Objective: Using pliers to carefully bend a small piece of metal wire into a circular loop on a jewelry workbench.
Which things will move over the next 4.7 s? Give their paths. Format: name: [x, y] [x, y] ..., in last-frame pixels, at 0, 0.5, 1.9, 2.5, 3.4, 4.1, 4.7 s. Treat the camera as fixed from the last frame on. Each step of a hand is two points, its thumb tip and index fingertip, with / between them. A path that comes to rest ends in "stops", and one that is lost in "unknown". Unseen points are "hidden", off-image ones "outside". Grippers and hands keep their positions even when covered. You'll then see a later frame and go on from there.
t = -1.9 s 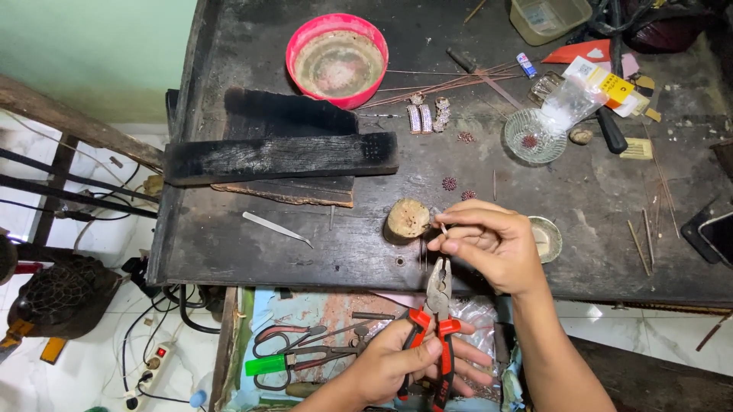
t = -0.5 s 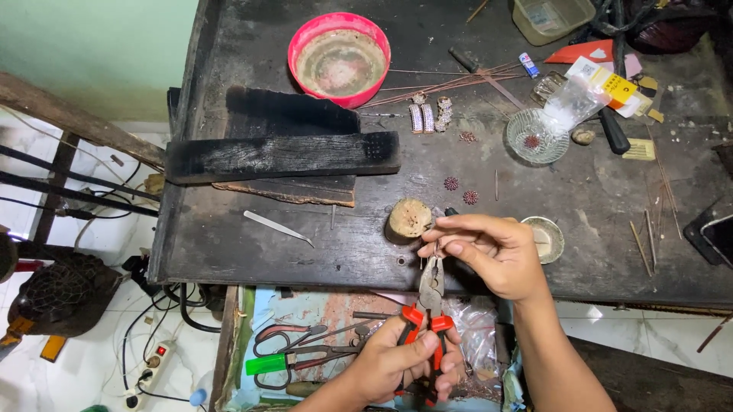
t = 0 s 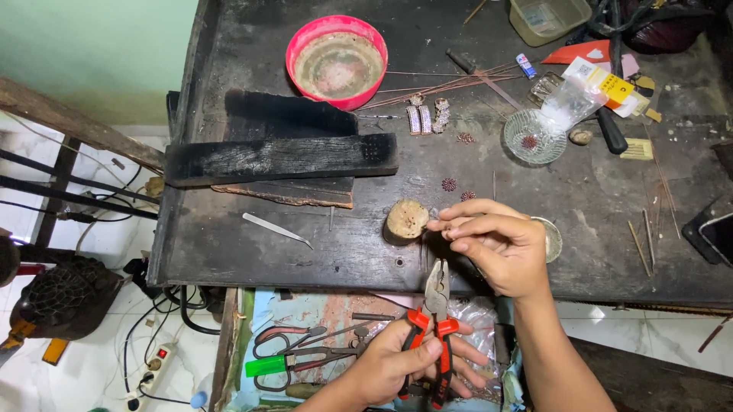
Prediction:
red and black pliers: [434, 317] [432, 314] [435, 318] [429, 315] [390, 291] [415, 309] [413, 314]
small metal wire loop: [447, 230] [447, 226] [446, 234] [435, 252] [400, 236] [433, 255] [436, 261]
left hand: [439, 346]/[474, 331] [440, 341]/[470, 331] [445, 348]/[474, 328] [437, 347]/[471, 321] [409, 322]/[415, 322] [429, 342]/[430, 349] [429, 345]/[421, 358]
right hand: [453, 242]/[452, 235] [449, 241]/[466, 211] [448, 236]/[453, 216] [440, 247]/[442, 231] [445, 232]/[442, 209] [440, 248]/[426, 250] [437, 246]/[432, 260]

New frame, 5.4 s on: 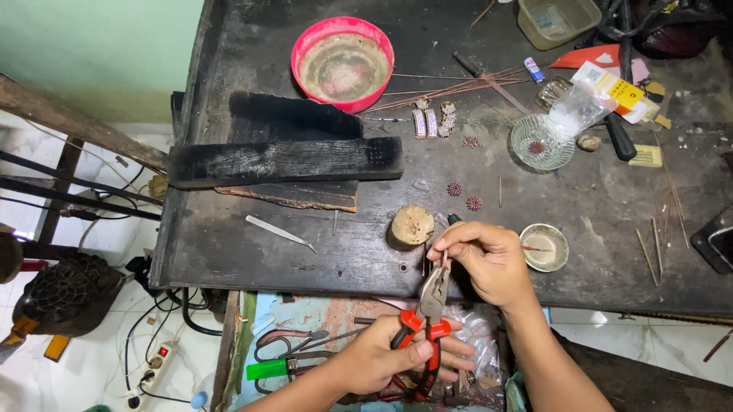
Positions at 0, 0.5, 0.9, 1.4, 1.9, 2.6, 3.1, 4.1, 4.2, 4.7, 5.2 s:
red and black pliers: [426, 318] [424, 317] [414, 317] [399, 309] [420, 332] [417, 336] [426, 337] [424, 327] stops
small metal wire loop: [444, 256] [439, 259] [431, 257] [414, 249] [442, 278] [442, 284] [450, 267] [456, 246] [451, 248] [441, 251] [435, 253]
left hand: [430, 348]/[461, 331] [429, 346]/[459, 334] [421, 340]/[444, 342] [411, 336]/[418, 341] [431, 365]/[434, 370] [435, 368]/[419, 380] [428, 360]/[461, 347] [426, 349]/[457, 331] [427, 350]/[458, 333] [425, 349]/[458, 327] [425, 350]/[460, 326]
right hand: [448, 246]/[441, 249] [442, 251]/[433, 257] [444, 251]/[435, 238] [444, 249]/[436, 233] [445, 264]/[435, 272] [443, 269]/[438, 282] [457, 257]/[448, 262] [455, 253]/[452, 238] [454, 248]/[448, 237] [445, 249]/[438, 239] [440, 252]/[435, 244]

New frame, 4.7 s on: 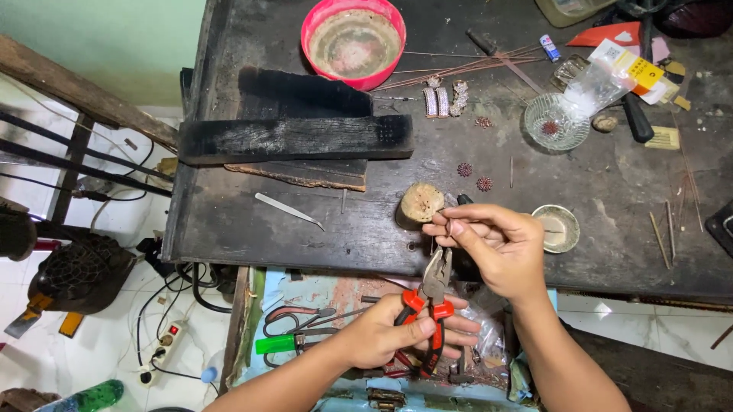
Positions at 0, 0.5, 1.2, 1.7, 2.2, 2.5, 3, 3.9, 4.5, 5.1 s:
red and black pliers: [429, 302] [431, 302] [427, 292] [432, 279] [432, 279] [433, 280] [438, 288] [434, 279] stops
left hand: [431, 324]/[464, 305] [431, 325]/[466, 304] [435, 311]/[464, 309] [438, 290]/[452, 309] [435, 286]/[449, 311] [436, 287]/[451, 312] [443, 301]/[467, 313] [439, 292]/[461, 309] [436, 281]/[454, 304] [435, 280]/[452, 303]
right hand: [453, 226]/[446, 216] [448, 229]/[443, 221] [439, 232]/[442, 217] [450, 225]/[452, 217] stops

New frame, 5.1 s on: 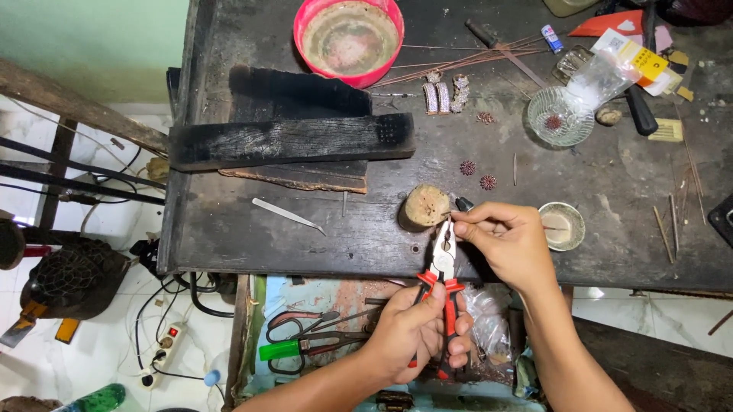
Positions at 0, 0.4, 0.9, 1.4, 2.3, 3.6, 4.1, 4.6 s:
red and black pliers: [441, 278] [440, 273] [444, 283] [447, 285] [441, 281] [457, 302] stops
small metal wire loop: [449, 217] [450, 212] [450, 219] [450, 220] [449, 222] [463, 228] [465, 229] [492, 227]
left hand: [443, 285]/[461, 308] [441, 288]/[464, 308] [451, 299]/[475, 309] [452, 299]/[479, 301] [444, 289]/[461, 310] [459, 321]/[489, 321] [458, 318]/[488, 317] [456, 319]/[482, 318]
right hand: [455, 226]/[461, 228] [454, 225]/[461, 228] [453, 223]/[455, 220] [455, 221]/[454, 217] [452, 234]/[455, 228] [466, 227]/[469, 222] [469, 227]/[472, 218] [477, 236]/[496, 247]

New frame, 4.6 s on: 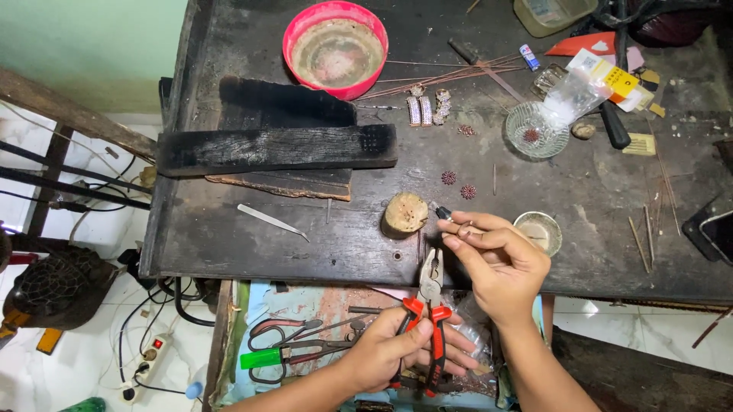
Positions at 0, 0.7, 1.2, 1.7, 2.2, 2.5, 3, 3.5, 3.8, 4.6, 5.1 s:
red and black pliers: [428, 304] [426, 306] [428, 310] [427, 310] [427, 325] [427, 329] [426, 332] [423, 321] [421, 317] [422, 322] [421, 326]
small metal wire loop: [465, 232] [445, 230] [441, 237] [437, 248] [444, 266] [448, 274] [451, 273] [450, 265] [446, 255] [442, 265] [437, 269]
left hand: [430, 324]/[458, 323] [428, 328]/[459, 324] [431, 332]/[462, 333] [428, 333]/[457, 332] [429, 341]/[449, 359] [433, 344]/[444, 367] [435, 345]/[439, 369] [427, 336]/[439, 354] [420, 334]/[452, 342] [422, 341]/[449, 353] [422, 338]/[437, 359]
right hand: [451, 241]/[468, 251] [437, 242]/[451, 202] [439, 244]/[461, 196] [434, 250]/[456, 205] [452, 255]/[437, 257] [454, 260]/[442, 267] [455, 259]/[445, 271] [458, 254]/[447, 260] [451, 256]/[458, 246] [448, 258]/[445, 257] [442, 256]/[442, 260]

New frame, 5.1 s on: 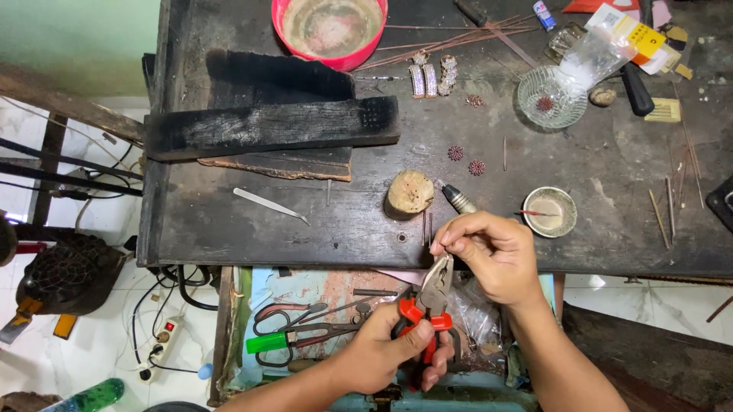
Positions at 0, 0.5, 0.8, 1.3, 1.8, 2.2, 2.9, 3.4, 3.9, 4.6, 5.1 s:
red and black pliers: [428, 310] [436, 311] [434, 310] [428, 303] [427, 302] [428, 320] [429, 325] [442, 329] [437, 318] [433, 308] [432, 306]
small metal wire loop: [444, 251] [450, 247] [448, 236] [443, 236] [443, 236] [456, 260] [459, 273] [462, 247] [449, 230] [442, 217] [449, 216]
left hand: [430, 324]/[445, 344] [437, 334]/[466, 334] [435, 331]/[467, 333] [430, 325]/[465, 335] [429, 324]/[455, 338] [435, 336]/[448, 353] [450, 339]/[427, 364] [443, 346]/[476, 345] [440, 337]/[469, 338] [436, 327]/[466, 336] [433, 323]/[463, 325]
right hand: [450, 237]/[450, 241] [460, 240]/[459, 238] [447, 245]/[462, 239] [448, 240]/[478, 228] [447, 244]/[479, 232] [461, 250]/[450, 250] [458, 249]/[453, 266] [468, 243]/[458, 242] [456, 237]/[458, 209] [462, 226]/[451, 190] [461, 225]/[450, 202]

